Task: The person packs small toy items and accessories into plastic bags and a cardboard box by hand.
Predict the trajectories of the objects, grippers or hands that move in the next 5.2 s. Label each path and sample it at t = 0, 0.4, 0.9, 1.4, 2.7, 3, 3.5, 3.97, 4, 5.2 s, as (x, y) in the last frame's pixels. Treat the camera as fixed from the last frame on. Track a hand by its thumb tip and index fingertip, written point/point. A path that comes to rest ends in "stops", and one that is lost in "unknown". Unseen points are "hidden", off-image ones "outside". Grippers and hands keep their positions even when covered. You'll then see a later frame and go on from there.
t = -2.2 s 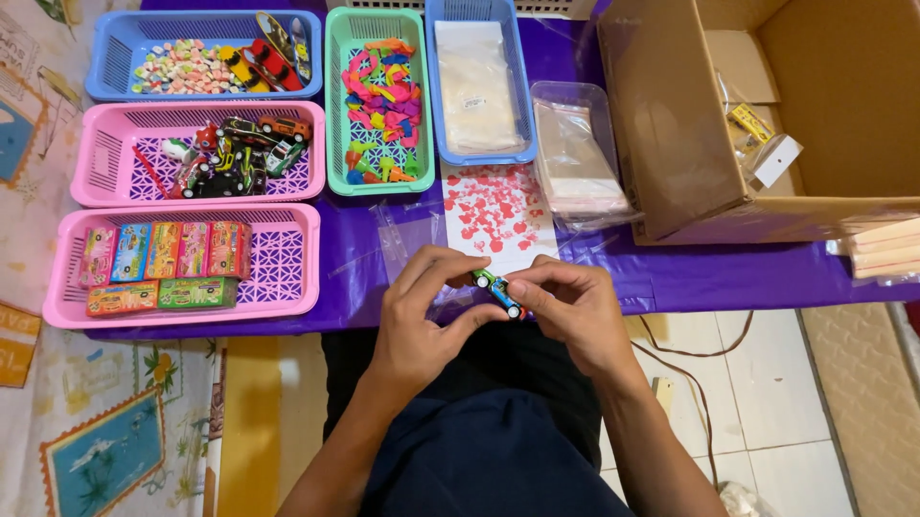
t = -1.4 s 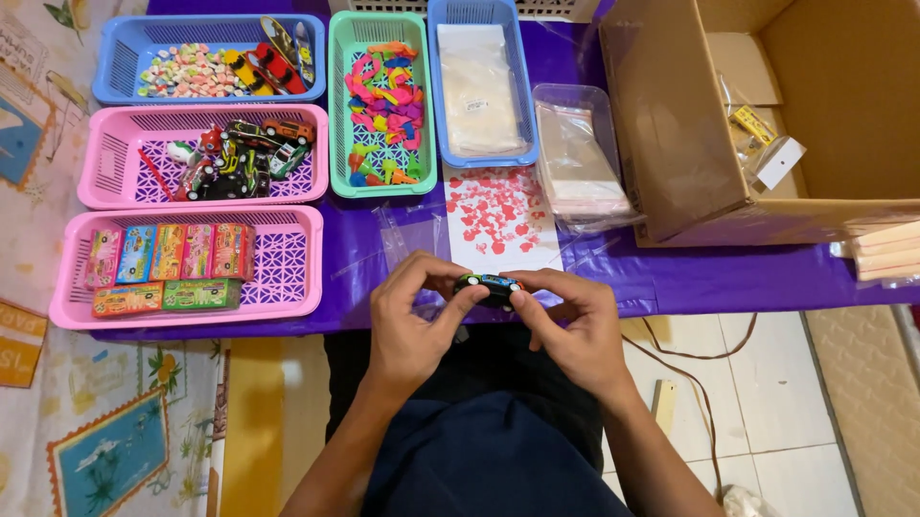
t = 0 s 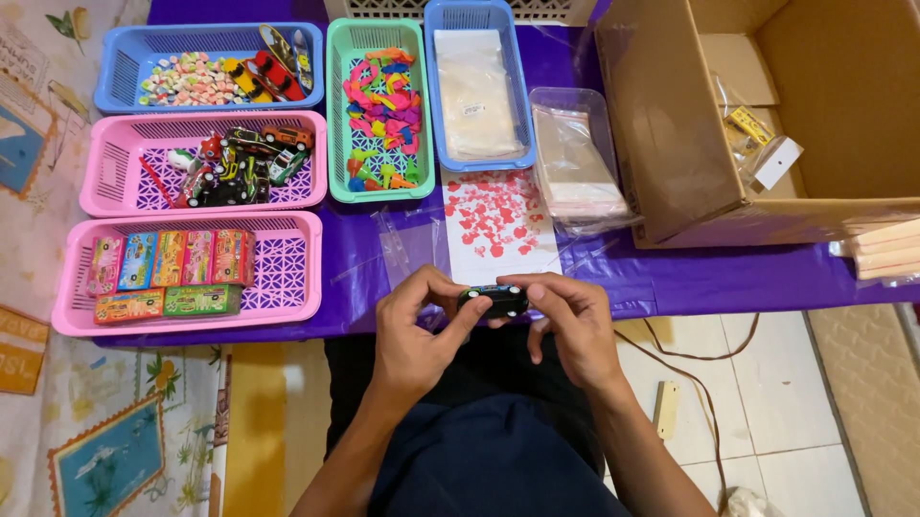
small blue and green toy car: (494, 299) (501, 302) (508, 313) (508, 325) (497, 303) (487, 266) (513, 260) (516, 274) (517, 274) (482, 301)
left hand: (485, 298)/(462, 296) (497, 310)/(472, 301) (496, 315)/(480, 303) (481, 317)/(474, 314) (459, 310)/(469, 305) (424, 308)/(393, 259) (422, 303)/(420, 284) (427, 299)/(422, 288) (428, 299)/(422, 288) (455, 288)/(446, 294)
right hand: (530, 286)/(507, 277) (508, 314)/(517, 284) (493, 337)/(518, 282) (510, 339)/(525, 301) (528, 302)/(513, 276) (510, 280)/(511, 254) (532, 270)/(527, 260) (547, 278)/(523, 264) (546, 278)/(523, 265) (498, 312)/(491, 288)

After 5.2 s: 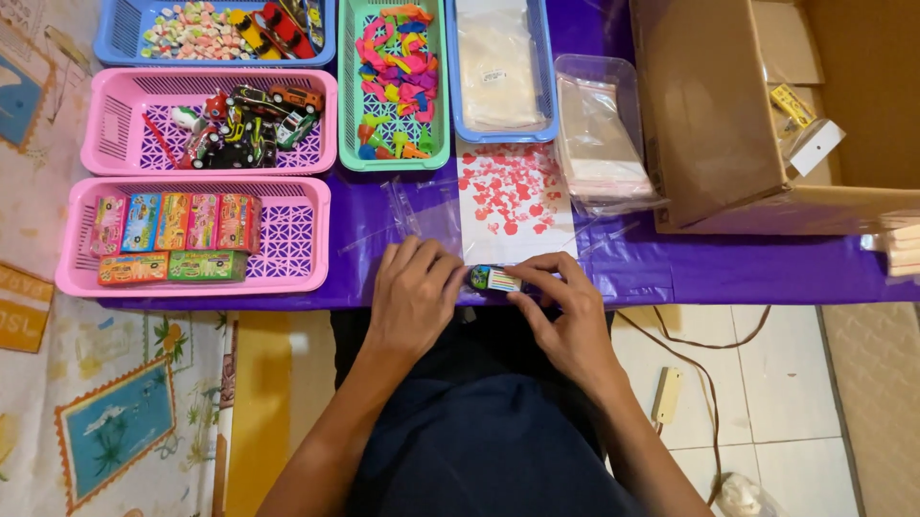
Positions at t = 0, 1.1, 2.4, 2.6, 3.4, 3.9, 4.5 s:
small clear plastic bag: (434, 233) (438, 234) (433, 233) (432, 233) (433, 230) (433, 238) (440, 252)
left hand: (466, 266)/(456, 271) (469, 271)/(466, 265) (465, 269)/(472, 264) (467, 266)/(470, 265) (465, 264)/(464, 264) (469, 269)/(467, 269) (477, 275)/(475, 275)
right hand: (510, 293)/(505, 267) (494, 291)/(512, 282) (495, 278)/(508, 265) (489, 284)/(494, 268) (505, 287)/(520, 281) (525, 269)/(530, 282) (524, 270)/(529, 291)

